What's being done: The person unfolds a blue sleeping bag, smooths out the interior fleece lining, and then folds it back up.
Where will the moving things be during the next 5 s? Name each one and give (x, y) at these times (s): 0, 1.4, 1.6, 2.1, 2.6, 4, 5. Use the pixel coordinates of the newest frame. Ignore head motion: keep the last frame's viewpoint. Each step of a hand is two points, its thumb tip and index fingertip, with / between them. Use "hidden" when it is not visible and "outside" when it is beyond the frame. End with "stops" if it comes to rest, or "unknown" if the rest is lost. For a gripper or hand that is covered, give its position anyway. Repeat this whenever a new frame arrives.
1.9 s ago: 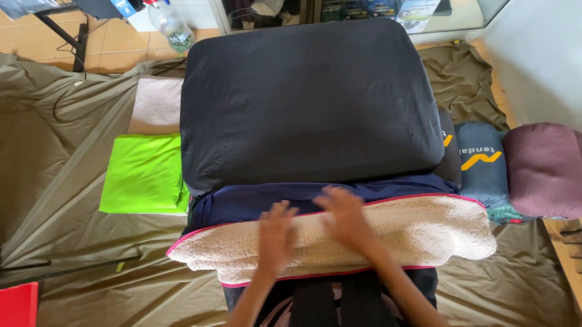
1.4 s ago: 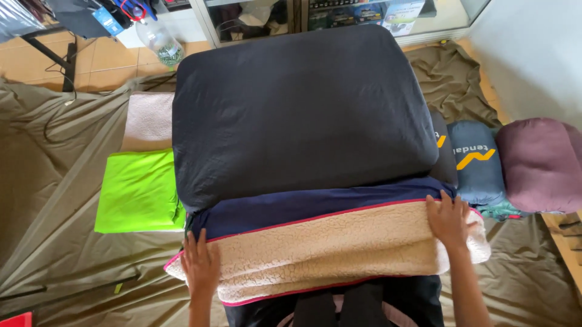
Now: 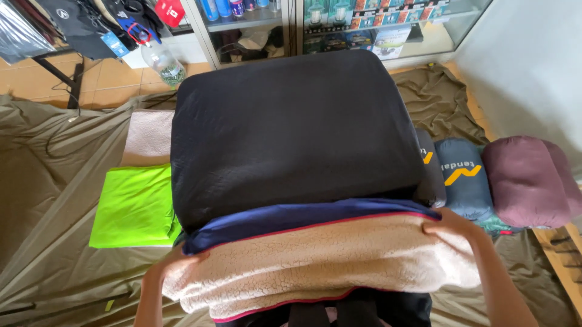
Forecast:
blue fleece-lined sleeping bag: (318, 254) (284, 43) outside (283, 88) (283, 59) (299, 159) (296, 153)
left hand: (207, 257)/(193, 239) (124, 49)/(88, 38) outside (178, 137)/(179, 125) (124, 117)/(125, 99) (176, 293)/(177, 274) (261, 200)/(257, 186)
right hand: (426, 229)/(425, 217) (427, 61)/(449, 37) outside (387, 108)/(375, 84) (461, 32)/(464, 26) (476, 232)/(462, 222) (310, 192)/(310, 178)

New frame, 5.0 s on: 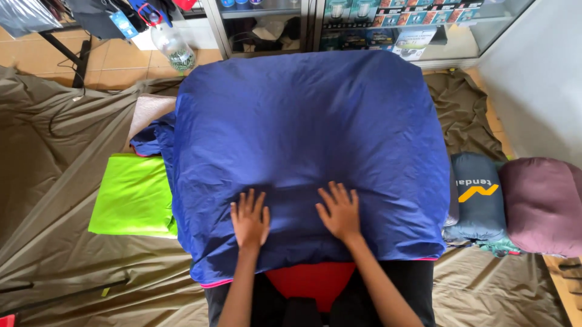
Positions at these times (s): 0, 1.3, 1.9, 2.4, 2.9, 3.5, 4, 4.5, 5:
blue fleece-lined sleeping bag: (307, 162) (303, 162) (308, 181) (310, 182) (312, 174) (305, 162) (307, 163) (306, 168) (309, 185)
left hand: (266, 207)/(263, 192) (182, 213)/(184, 225) (180, 278)/(184, 282) (238, 202)/(232, 188) (268, 188)/(265, 172) (197, 162)/(186, 152) (177, 166)/(169, 171) (161, 160)/(157, 164) (116, 193)/(122, 201)
right hand: (318, 204)/(320, 189) (441, 191)/(439, 200) (462, 251)/(463, 264) (365, 178)/(374, 163) (327, 183)/(328, 165) (430, 144)/(437, 142) (434, 130)/(436, 135) (451, 139)/(448, 145) (527, 168)/(521, 162)

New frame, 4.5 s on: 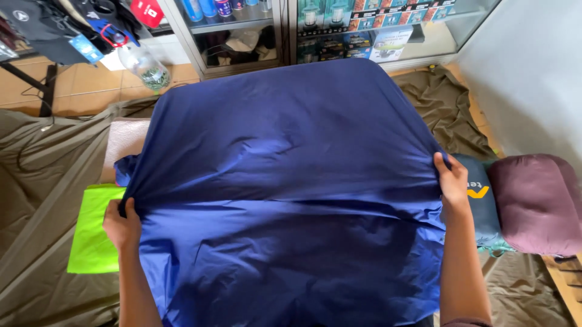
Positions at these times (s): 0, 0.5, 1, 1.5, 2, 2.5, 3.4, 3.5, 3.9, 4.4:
blue fleece-lined sleeping bag: (286, 195) (287, 223) (286, 205) (287, 207) (290, 201) (288, 198) (286, 207) (289, 209) (285, 214) (290, 216)
left hand: (129, 200)/(125, 204) (71, 253)/(78, 261) (164, 270)/(163, 280) (258, 215)/(255, 197) (209, 212)/(199, 196) (154, 218)/(150, 223) (123, 222)/(120, 226) (109, 227)/(110, 228) (66, 264)/(79, 265) (164, 253)/(159, 243)
right hand: (436, 153)/(433, 159) (518, 186)/(511, 178) (442, 208)/(452, 208) (319, 190)/(319, 175) (338, 187)/(340, 170) (427, 173)/(433, 175) (456, 188)/(452, 191) (468, 182)/(472, 195) (501, 179)/(504, 195) (397, 200)/(410, 190)

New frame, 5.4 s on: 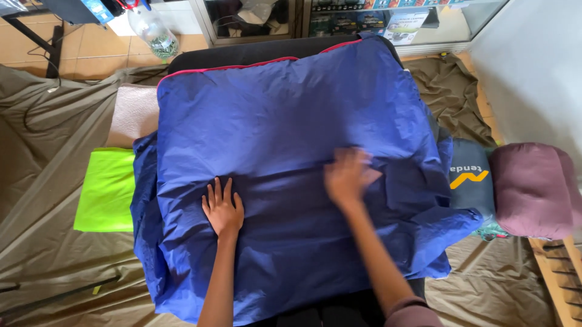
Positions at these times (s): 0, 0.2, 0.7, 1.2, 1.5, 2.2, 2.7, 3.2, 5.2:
blue fleece-lined sleeping bag: (296, 180) (299, 177) (305, 175) (303, 175) (303, 177) (300, 188) (298, 177) (300, 158) (310, 171)
left hand: (235, 193)/(230, 179) (234, 194)/(231, 180) (233, 195)/(231, 180) (234, 195)/(231, 180) (234, 197)/(231, 185) (296, 173)/(297, 158) (261, 173)/(252, 155) (295, 131)/(293, 122) (144, 166)/(146, 161)
right hand: (331, 169)/(339, 154) (258, 191)/(254, 173) (357, 148)/(365, 132) (417, 157)/(437, 153) (423, 169)/(438, 172) (316, 160)/(318, 138) (361, 148)/(367, 134) (314, 113)/(314, 103) (479, 90)/(479, 92)

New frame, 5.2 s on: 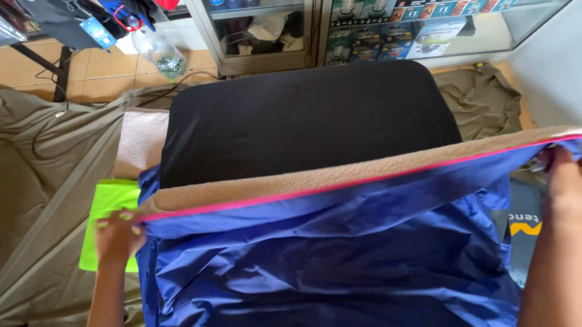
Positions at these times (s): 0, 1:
blue fleece-lined sleeping bag: (327, 245) (305, 144)
left hand: (136, 225)/(139, 218) (151, 72)/(151, 73)
right hand: (547, 145)/(547, 148) (444, 54)/(447, 46)

